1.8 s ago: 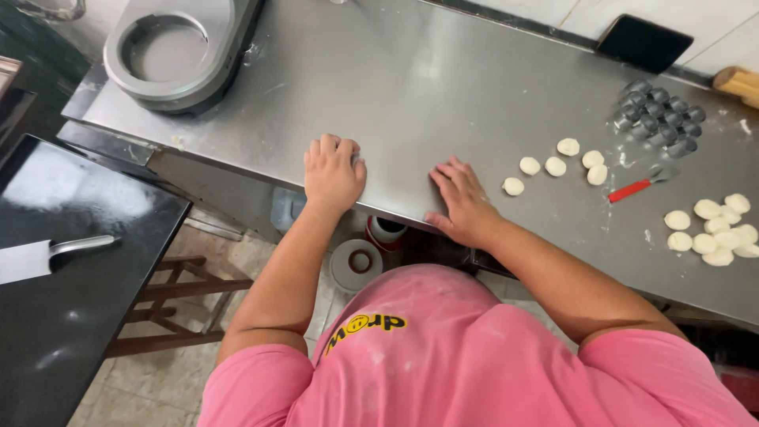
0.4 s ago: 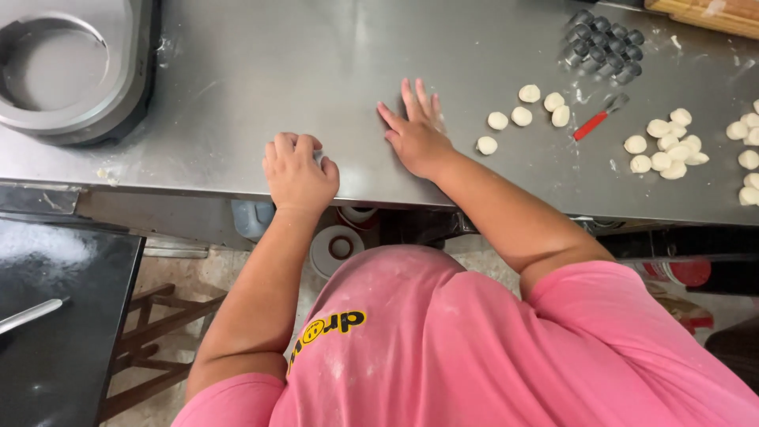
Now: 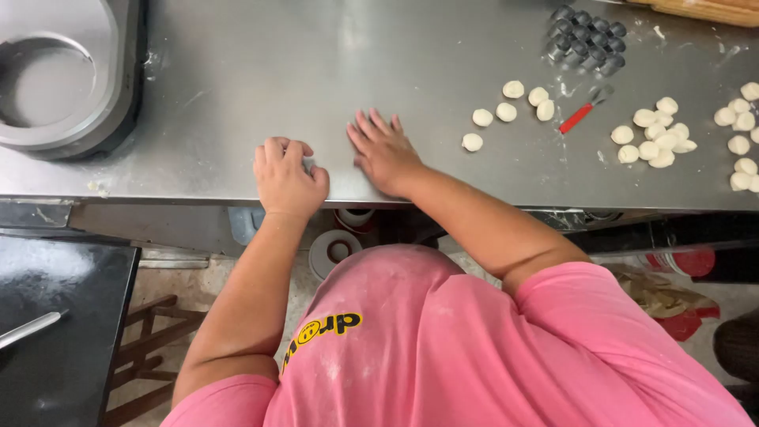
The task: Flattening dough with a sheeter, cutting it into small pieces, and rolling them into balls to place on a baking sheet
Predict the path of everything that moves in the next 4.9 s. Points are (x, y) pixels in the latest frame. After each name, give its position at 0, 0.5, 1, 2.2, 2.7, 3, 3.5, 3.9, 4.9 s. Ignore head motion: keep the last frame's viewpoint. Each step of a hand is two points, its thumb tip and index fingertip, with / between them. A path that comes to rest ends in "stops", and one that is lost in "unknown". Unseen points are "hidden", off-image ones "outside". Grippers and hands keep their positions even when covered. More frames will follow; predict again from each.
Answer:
small dough ball: (308, 164) (291, 177) hidden hidden hidden hidden hidden hidden hidden
left hand: (314, 173)/(307, 159) (298, 184)/(300, 165) (362, 200)/(353, 165) (336, 175)/(327, 139) (300, 137)/(285, 107) (351, 148)/(341, 116) (329, 160)/(323, 128) (302, 169)/(284, 133) (272, 160)/(255, 127)
right hand: (359, 162)/(353, 130) (385, 187)/(379, 154) (408, 182)/(403, 153) (408, 185)/(397, 167) (403, 143)/(401, 117) (364, 164)/(364, 127) (371, 164)/(361, 139) (395, 178)/(384, 146) (400, 160)/(400, 125)

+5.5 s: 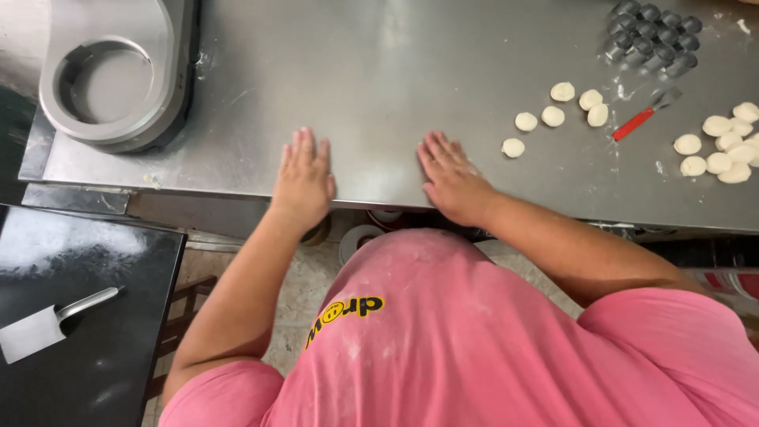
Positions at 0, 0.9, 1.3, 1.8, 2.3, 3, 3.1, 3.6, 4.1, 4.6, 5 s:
small dough ball: hidden (319, 157) hidden hidden hidden (356, 153) (354, 155) (342, 148) (543, 179) stops
round dough ball: hidden (445, 158) (438, 155) (430, 153) (422, 150) (435, 157) (441, 158) (591, 165) (578, 171) stops
left hand: (335, 179)/(328, 142) (339, 162)/(323, 129) (370, 147)/(347, 108) (369, 148)/(353, 117) (385, 156)/(372, 122) (364, 171)/(369, 144) (362, 170)/(370, 145) (359, 158)/(355, 138) (560, 192)/(573, 173) (572, 120)/(565, 104) (563, 102)/(560, 87)
right hand: (423, 186)/(421, 146) (429, 167)/(438, 124) (407, 148)/(425, 101) (406, 152)/(416, 114) (401, 163)/(413, 119) (440, 166)/(427, 151) (446, 170)/(441, 149) (592, 176)/(612, 150) (672, 218)/(684, 203) (689, 229)/(693, 224) (703, 226)/(700, 225)

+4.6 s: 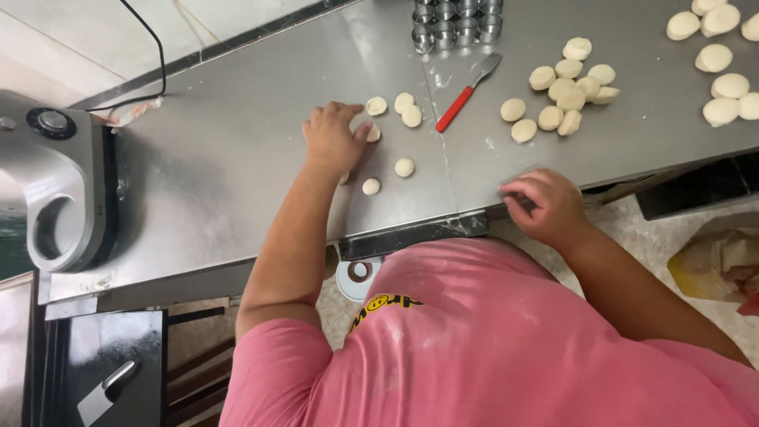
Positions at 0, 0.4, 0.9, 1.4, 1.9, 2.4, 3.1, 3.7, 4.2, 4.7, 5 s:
dough disc: (412, 116) (412, 116) (411, 115) (410, 137) stops
deep black baking tray: hidden hidden hidden hidden hidden hidden hidden (649, 120) (635, 110) (656, 149) (707, 201)
left hand: (368, 128)/(363, 114) (373, 108)/(364, 97) (404, 121)/(411, 104) (399, 96)/(395, 83) (418, 100)/(404, 91) (465, 236)/(462, 228) (551, 297)/(552, 306) (576, 171)/(582, 155) (566, 130)/(565, 136) (597, 187)/(591, 190) (627, 258)/(611, 273)
right hand: (504, 195)/(503, 189) (511, 189)/(511, 188) (510, 188)/(510, 186) (509, 188)/(510, 188) (510, 186)/(512, 190) (517, 199)/(527, 205) (624, 338)/(609, 343) outside/(692, 420) (616, 413)/(610, 413) (682, 354)/(670, 356) (725, 274)/(725, 250)

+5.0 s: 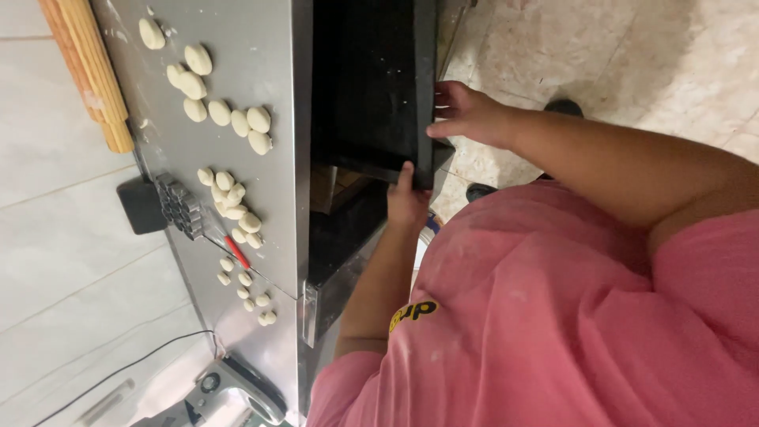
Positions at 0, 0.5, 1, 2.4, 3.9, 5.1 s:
deep black baking tray: (374, 83) (441, 70) outside (260, 326) outside (736, 420)
left hand: (407, 165)/(416, 180) (427, 209)/(430, 202) (421, 193)/(421, 180) (351, 393)/(342, 398) outside outside
right hand: (432, 135)/(434, 89) (521, 101)/(514, 64) outside (269, 426)/outside outside/(451, 420) outside

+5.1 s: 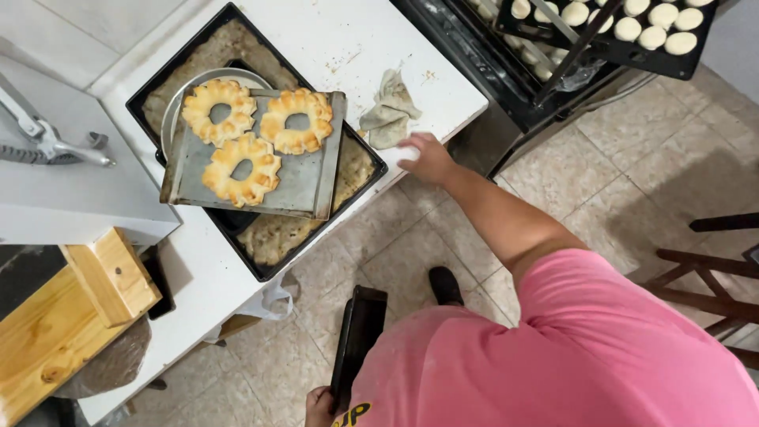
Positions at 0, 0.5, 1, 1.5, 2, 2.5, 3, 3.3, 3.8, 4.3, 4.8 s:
deep black baking tray: (358, 344) (364, 318) (385, 278) (518, 355) outside outside outside outside outside outside outside
beige cleaning rag: (389, 109) (393, 99) (483, 211) outside outside outside outside outside outside outside outside
left hand: (332, 391)/(336, 389) (354, 369)/(347, 369) (361, 327)/(350, 325) (381, 426)/(358, 416) outside outside outside outside outside outside outside
right hand: (399, 164)/(399, 148) (402, 99)/(407, 95) (516, 214)/(499, 191) outside outside outside outside outside outside outside outside

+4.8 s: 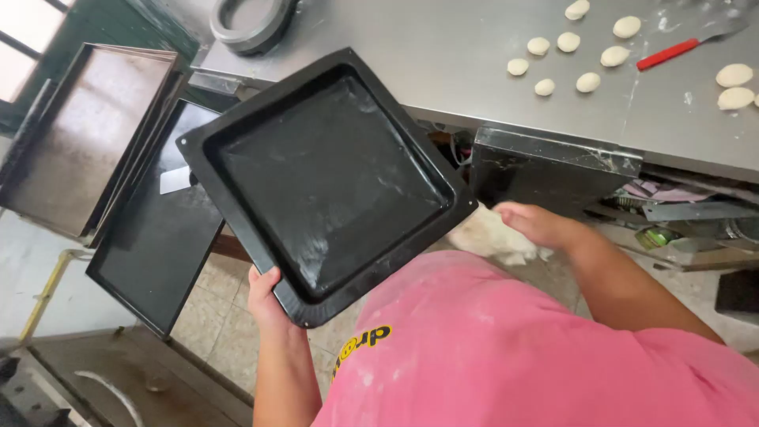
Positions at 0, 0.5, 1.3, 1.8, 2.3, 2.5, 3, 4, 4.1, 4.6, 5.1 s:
dough disc: (517, 66) (517, 66) (517, 66) (517, 66) (519, 70) (520, 58) (452, 75) (453, 67) stops
dough disc: (537, 46) (537, 46) (537, 46) (537, 46) (537, 46) (537, 46) (537, 46) (536, 31) (520, 17) (433, 59) (437, 50)
deep black baking tray: (326, 184) (385, 113) (435, 32) (423, 17) stops
beige cleaning rag: (492, 235) (471, 200) (446, 149) (527, 144) (533, 143) (536, 138) (535, 139) (536, 131) (535, 133) (533, 139) (534, 129)
left hand: (280, 269)/(267, 263) (307, 140)/(301, 137) (346, 41)/(332, 53) (451, 48)/(449, 39) (521, 63)/(518, 56) (517, 62)/(520, 47) (453, 75)/(457, 73) (529, 37)/(532, 29) (514, 27)/(517, 15) (433, 64)/(435, 68) (540, 16)/(542, 17)
right hand: (500, 217)/(497, 221) (473, 167)/(465, 180) (464, 151)/(475, 159) (517, 156)/(540, 160) (514, 161)/(537, 163) (518, 156)/(537, 161) (521, 157)/(540, 162) (524, 144)/(539, 150) (524, 145)/(539, 152) (522, 153)/(537, 156) (520, 146)/(536, 153)

